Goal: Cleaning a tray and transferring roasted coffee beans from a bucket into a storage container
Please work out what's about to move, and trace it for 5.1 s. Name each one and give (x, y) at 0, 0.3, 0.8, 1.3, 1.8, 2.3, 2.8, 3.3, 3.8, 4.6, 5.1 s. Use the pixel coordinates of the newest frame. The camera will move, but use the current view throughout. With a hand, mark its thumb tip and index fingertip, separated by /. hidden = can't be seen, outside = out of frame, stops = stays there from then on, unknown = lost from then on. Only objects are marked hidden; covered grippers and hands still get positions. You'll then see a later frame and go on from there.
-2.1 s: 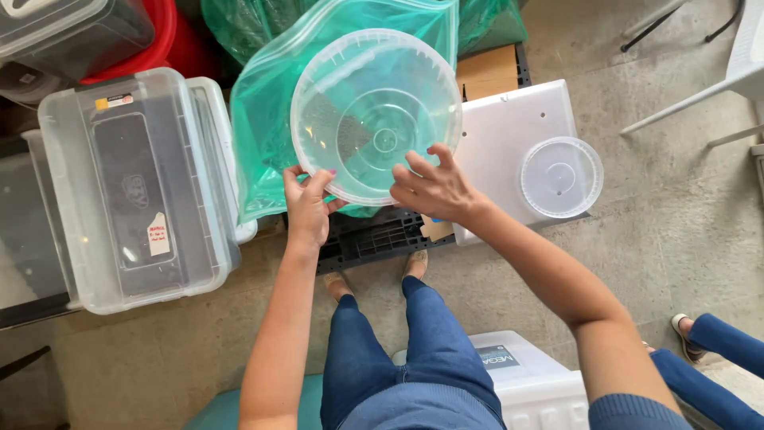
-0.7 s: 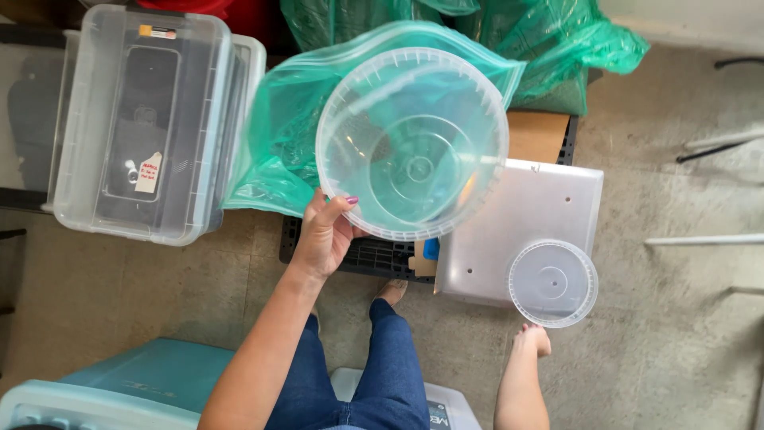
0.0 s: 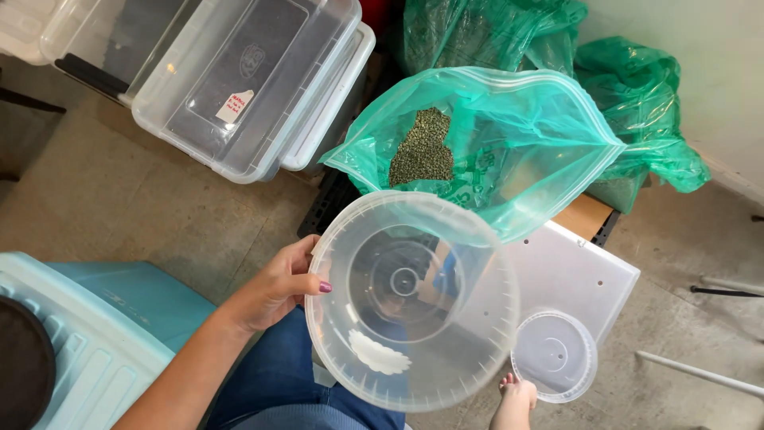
small clear plastic bucket: (409, 295) (359, 293) (263, 254) (163, 201) (72, 93) outside outside outside stops
round clear plastic lid: (553, 356) (588, 371) (350, 277) (45, 199) outside outside outside outside stops
green zip bag of raw coffee beans: (468, 153) (468, 153) (468, 153) (468, 153) (468, 153) (468, 153) (468, 153) (468, 153) (468, 153) (468, 153) (430, 144)
left hand: (328, 287)/(339, 259) (302, 297)/(293, 276) (195, 261)/(192, 266) (72, 240)/(75, 236) (4, 117)/(2, 126) outside outside outside/(84, 12) (193, 120)/(200, 119) (357, 188)/(363, 139) (302, 107)/(307, 110)
right hand: (535, 398)/(526, 382) (601, 398)/(588, 396) (373, 327)/(390, 329) (107, 271)/(103, 261) (4, 135)/outside (82, 36)/(69, 13) (80, 73)/(85, 64) (110, 113)/(117, 108) (188, 224)/(197, 220) (444, 295)/(448, 287) (571, 181)/(578, 186)

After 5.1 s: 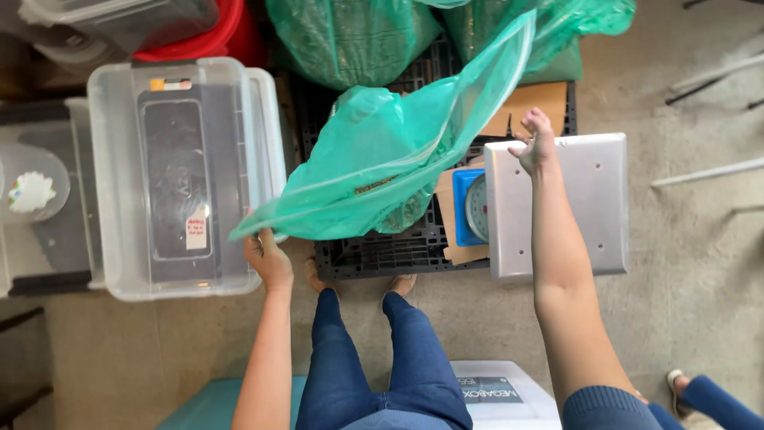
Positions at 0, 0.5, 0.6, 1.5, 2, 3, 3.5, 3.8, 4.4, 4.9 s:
green zip bag of raw coffee beans: (388, 161) (399, 169) (398, 173) (424, 212) (374, 127) (402, 135) (392, 179) (389, 175) (395, 180) (394, 163)
left hand: (263, 220)/(269, 219) (275, 263)/(283, 252) (279, 267)/(285, 255) (248, 234)/(252, 240) (154, 131)/(156, 129) (297, 164)/(281, 184) (309, 223)/(270, 209) (266, 206)/(257, 182) (297, 220)/(314, 212) (328, 179)/(318, 163)
right hand: (528, 110)/(534, 107) (496, 50)/(486, 46) (483, 47)/(473, 58) (621, 102)/(609, 130) outside (498, 132)/(508, 125) (498, 169)/(502, 154) (513, 174)/(499, 153) (511, 173)/(483, 149) (492, 118)/(494, 127)

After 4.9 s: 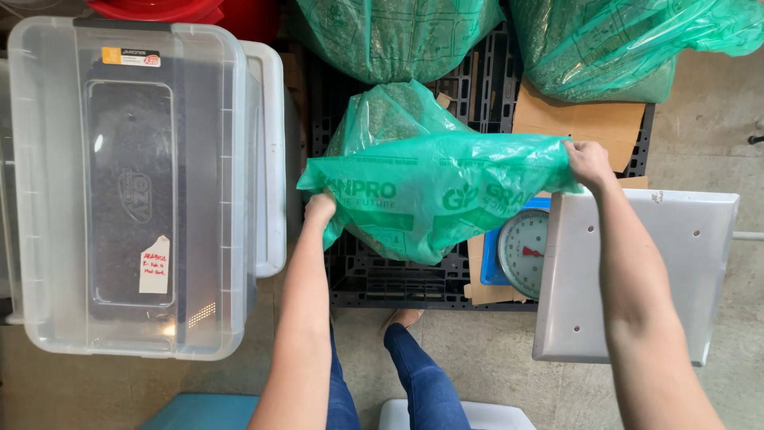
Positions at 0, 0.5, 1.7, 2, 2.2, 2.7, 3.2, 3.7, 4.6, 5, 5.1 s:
green zip bag of raw coffee beans: (424, 177) (411, 174) (409, 168) (404, 180) (404, 180) (404, 180) (404, 180) (404, 180) (404, 180) hidden hidden
left hand: (342, 190)/(331, 169) (317, 193)/(293, 178) (384, 186)/(370, 159) (378, 287)/(385, 283) (348, 352)/(352, 356) (62, 404)/(84, 393) outside outside outside outside outside
right hand: (561, 143)/(559, 153) (455, 177)/(458, 140) (437, 157)/(436, 125) (398, 234)/(403, 224) (340, 285)/(343, 271) outside outside outside outside outside outside

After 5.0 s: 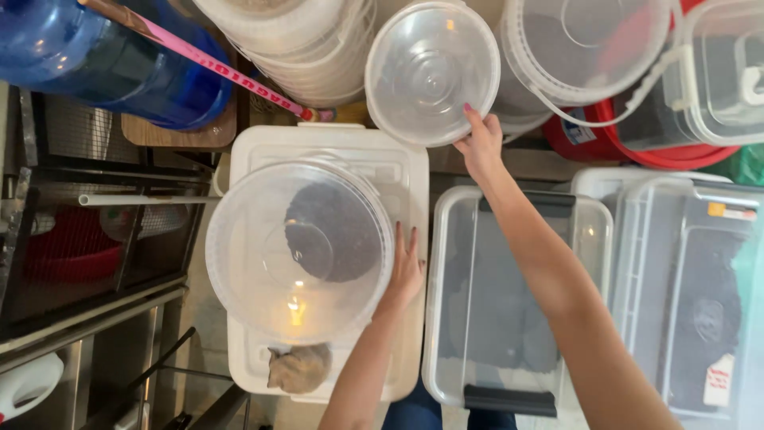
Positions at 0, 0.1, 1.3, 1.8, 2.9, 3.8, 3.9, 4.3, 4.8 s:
round clear plastic lid: (432, 73) (425, 64) (423, 76) (425, 59) (422, 78) stops
left hand: (422, 260)/(414, 231) (423, 255)/(416, 226) (430, 262)/(420, 230) (428, 265)/(419, 241) (426, 270)/(417, 248) (427, 268)/(418, 244) (424, 272)/(415, 246) (425, 267)/(418, 243) (495, 393)/(503, 381)
right hand: (466, 104)/(472, 114) (450, 88)/(465, 105) (440, 115)/(444, 131) (435, 77)/(439, 103) (431, 112)/(442, 115) (428, 126)/(437, 124) (429, 135)/(434, 128) (512, 283)/(501, 281) (583, 380)/(567, 377)

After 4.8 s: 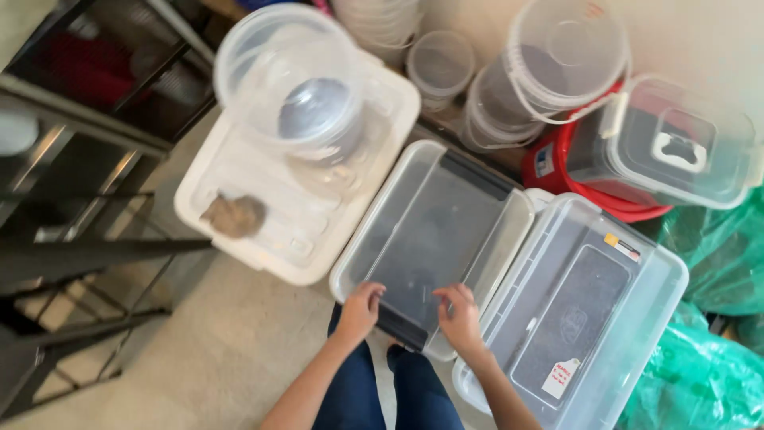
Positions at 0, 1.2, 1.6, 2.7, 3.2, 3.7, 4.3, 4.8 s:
brown cleaning cloth: (234, 216) (247, 211) (193, 317) (79, 342) (147, 297) outside outside outside
left hand: (374, 295)/(385, 289) (212, 333)/(223, 322) (168, 306)/(186, 300) (50, 369)/(94, 330) (116, 302)/(147, 303) outside outside outside
right hand: (445, 303)/(434, 294) (262, 219)/(252, 214) (211, 311)/(187, 314) (94, 322)/(103, 312) (179, 310)/(170, 284) outside outside outside

